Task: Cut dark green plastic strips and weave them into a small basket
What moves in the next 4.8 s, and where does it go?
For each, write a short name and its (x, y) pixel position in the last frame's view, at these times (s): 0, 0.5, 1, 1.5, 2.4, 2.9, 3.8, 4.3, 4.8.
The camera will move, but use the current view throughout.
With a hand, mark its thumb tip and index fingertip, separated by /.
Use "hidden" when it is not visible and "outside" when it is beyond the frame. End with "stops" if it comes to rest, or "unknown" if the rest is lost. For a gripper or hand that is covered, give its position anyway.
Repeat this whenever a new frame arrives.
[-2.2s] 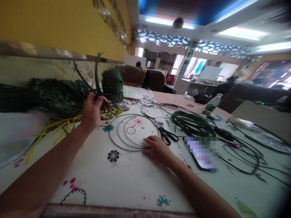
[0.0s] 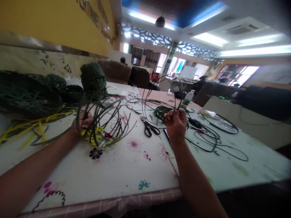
long dark green plastic strip: (161, 100) (153, 95) (143, 102) (129, 128) (152, 173) outside outside outside outside
partly woven green and yellow basket: (104, 124) (99, 126) (90, 131) stops
right hand: (175, 111)/(176, 112) (176, 112)/(177, 113) (157, 131)/(155, 133) (131, 142)/(140, 142) (180, 152)/(186, 162) (216, 192)/(219, 207) outside outside outside

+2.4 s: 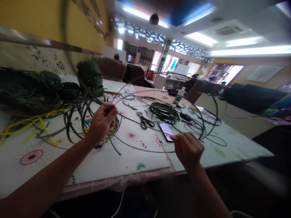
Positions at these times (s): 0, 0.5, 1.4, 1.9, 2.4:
long dark green plastic strip: (148, 151) (160, 194) (173, 215) (155, 210) outside
left hand: (117, 109)/(114, 111) (127, 136)/(129, 132) (130, 139)/(132, 138) (127, 138)/(128, 137) (136, 146)/(133, 146)
right hand: (170, 136)/(174, 144) (195, 161)/(196, 172) outside/(190, 213) (170, 210)/(164, 213) outside

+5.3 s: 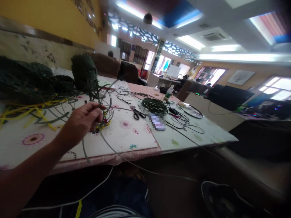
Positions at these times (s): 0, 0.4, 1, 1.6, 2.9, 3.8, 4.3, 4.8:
long dark green plastic strip: (145, 167) (153, 173) (143, 134) (135, 132) (127, 142) (129, 149) (135, 143) (232, 122)
left hand: (103, 112)/(105, 110) (132, 131)/(133, 131) (139, 146)/(140, 144) (118, 122)/(114, 123) (108, 109)/(106, 113) (103, 113)/(105, 112) (93, 106)/(93, 106) unknown

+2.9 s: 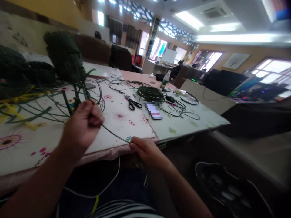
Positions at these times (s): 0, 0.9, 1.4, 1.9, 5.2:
long dark green plastic strip: (121, 137) (123, 144) (130, 137) (242, 107) (150, 140)
left hand: (94, 101)/(92, 105) (90, 106)/(91, 104) (74, 98)/(71, 97) unknown
right hand: (130, 144)/(137, 150) (145, 155)/(150, 164) (163, 148)/(162, 152) (252, 121)/(248, 135) (193, 128)/(193, 124)

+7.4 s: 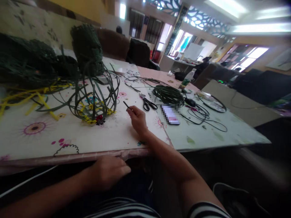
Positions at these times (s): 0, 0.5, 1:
long dark green plastic strip: (129, 109) (185, 128) (174, 173)
right hand: (128, 110)/(128, 114) (181, 130)/(175, 132) (154, 169)/(154, 175)

